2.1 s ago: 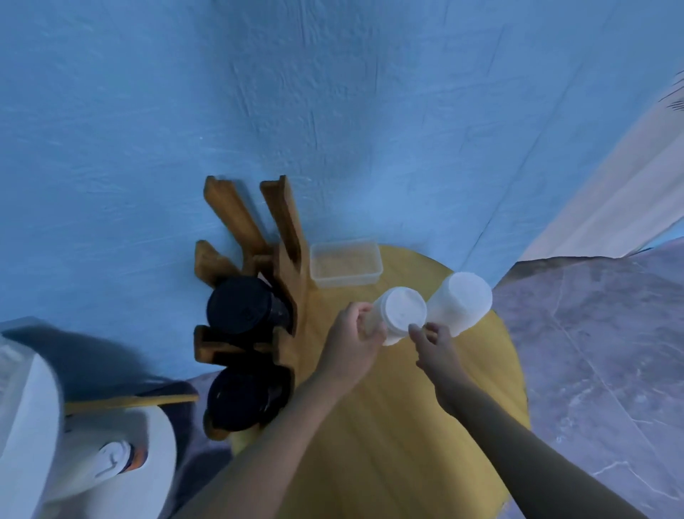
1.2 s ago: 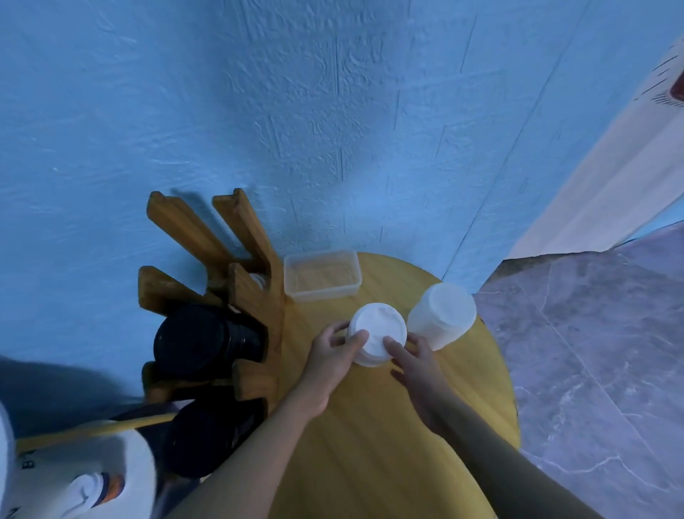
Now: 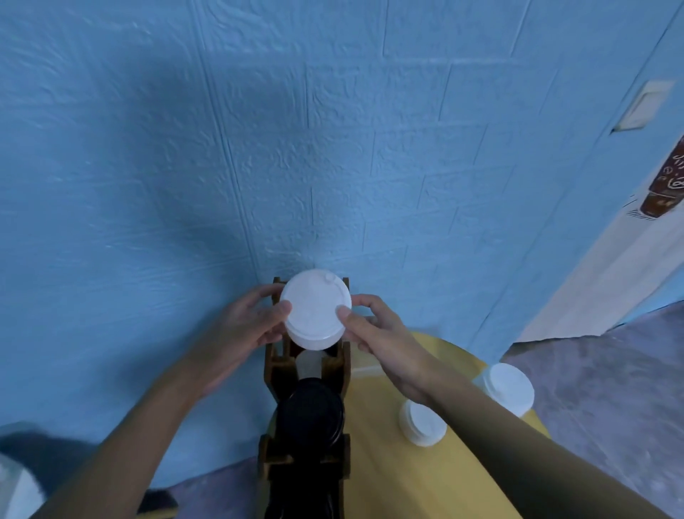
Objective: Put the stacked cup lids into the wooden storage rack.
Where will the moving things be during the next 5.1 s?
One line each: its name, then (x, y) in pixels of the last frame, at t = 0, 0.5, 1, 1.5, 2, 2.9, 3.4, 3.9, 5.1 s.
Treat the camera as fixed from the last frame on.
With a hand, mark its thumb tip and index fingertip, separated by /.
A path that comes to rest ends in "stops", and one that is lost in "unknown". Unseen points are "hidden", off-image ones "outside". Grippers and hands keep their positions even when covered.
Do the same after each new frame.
stack of white cup lids: (315, 309) (312, 326) (313, 336) (311, 340) (313, 346) (312, 356) stops
stack of white cup lids: (423, 424) (423, 424) (423, 424) (423, 424) (423, 424) (423, 424) (423, 424) (423, 424) (427, 386)
left hand: (293, 308)/(293, 289) (294, 322)/(293, 314) (295, 335)/(293, 334) (291, 335)/(292, 336) (292, 341)/(300, 342) (295, 352)/(293, 352) (283, 319)/(288, 323) (422, 347)/(424, 340) (418, 382)/(414, 370)
right hand: (338, 309)/(340, 302) (326, 328)/(334, 321) (326, 337)/(331, 335) (324, 339)/(327, 339) (327, 345)/(327, 349) (321, 352)/(331, 354) (344, 341)/(348, 344) (438, 375)/(434, 375) (449, 389)/(448, 371)

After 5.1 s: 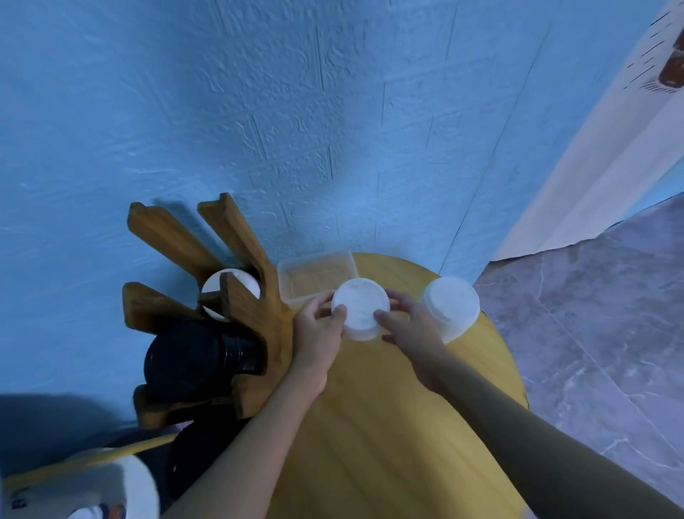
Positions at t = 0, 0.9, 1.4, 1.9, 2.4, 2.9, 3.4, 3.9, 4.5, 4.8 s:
stack of white cup lids: (360, 308) (151, 241) (194, 270) (207, 283) (210, 284) (217, 283) stops
stack of white cup lids: (452, 304) (452, 304) (452, 304) (452, 304) (452, 304) (452, 304) (452, 304) (448, 297) (448, 290) (437, 266)
left hand: (342, 306)/(339, 293) (126, 249)/(119, 223) (170, 276)/(176, 260) (182, 285)/(190, 270) (187, 280)/(191, 265) (200, 206)/(196, 193) (409, 255)/(401, 251) (444, 294)/(419, 281) (441, 289)/(425, 284) (427, 262)/(413, 257)
right hand: (377, 309)/(380, 290) (187, 246)/(191, 220) (218, 267)/(226, 253) (235, 282)/(243, 268) (238, 277)/(244, 270) (291, 244)/(288, 240) (475, 266)/(477, 254) (464, 294)/(473, 287) (458, 288)/(466, 284) (449, 262)/(455, 255)

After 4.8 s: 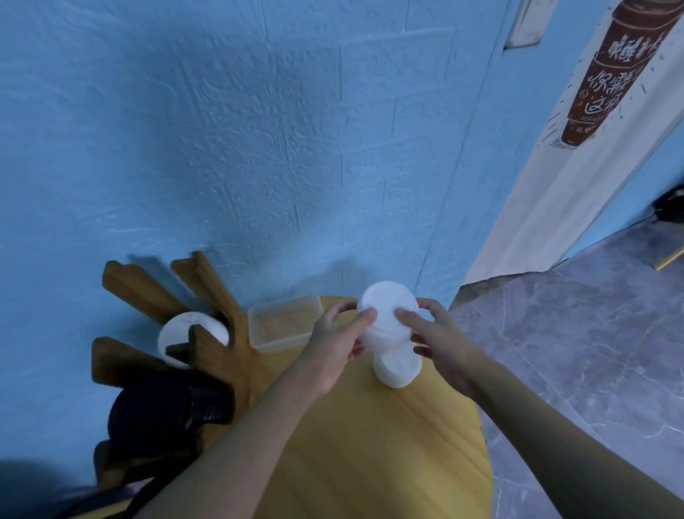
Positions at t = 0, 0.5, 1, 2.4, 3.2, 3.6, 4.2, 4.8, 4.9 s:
stack of white cup lids: (387, 314) (190, 265) (123, 306) (150, 323) (156, 340) stops
stack of white cup lids: (397, 367) (397, 367) (397, 367) (397, 367) (397, 367) (394, 356) (359, 302) (135, 298) (128, 301)
left hand: (377, 310)/(367, 305) (149, 275)/(161, 257) (87, 314)/(106, 292) (130, 326)/(132, 295) (386, 345)/(363, 333) (394, 359)/(377, 350) (342, 305)/(335, 296) (97, 298)/(107, 288) (85, 297)/(101, 290)
right hand: (395, 310)/(403, 303) (210, 273)/(221, 245) (111, 309)/(145, 284) (156, 332)/(174, 303) (410, 350)/(417, 336) (406, 360)/(408, 344) (380, 298)/(378, 294) (159, 285)/(172, 280) (152, 285)/(164, 282)

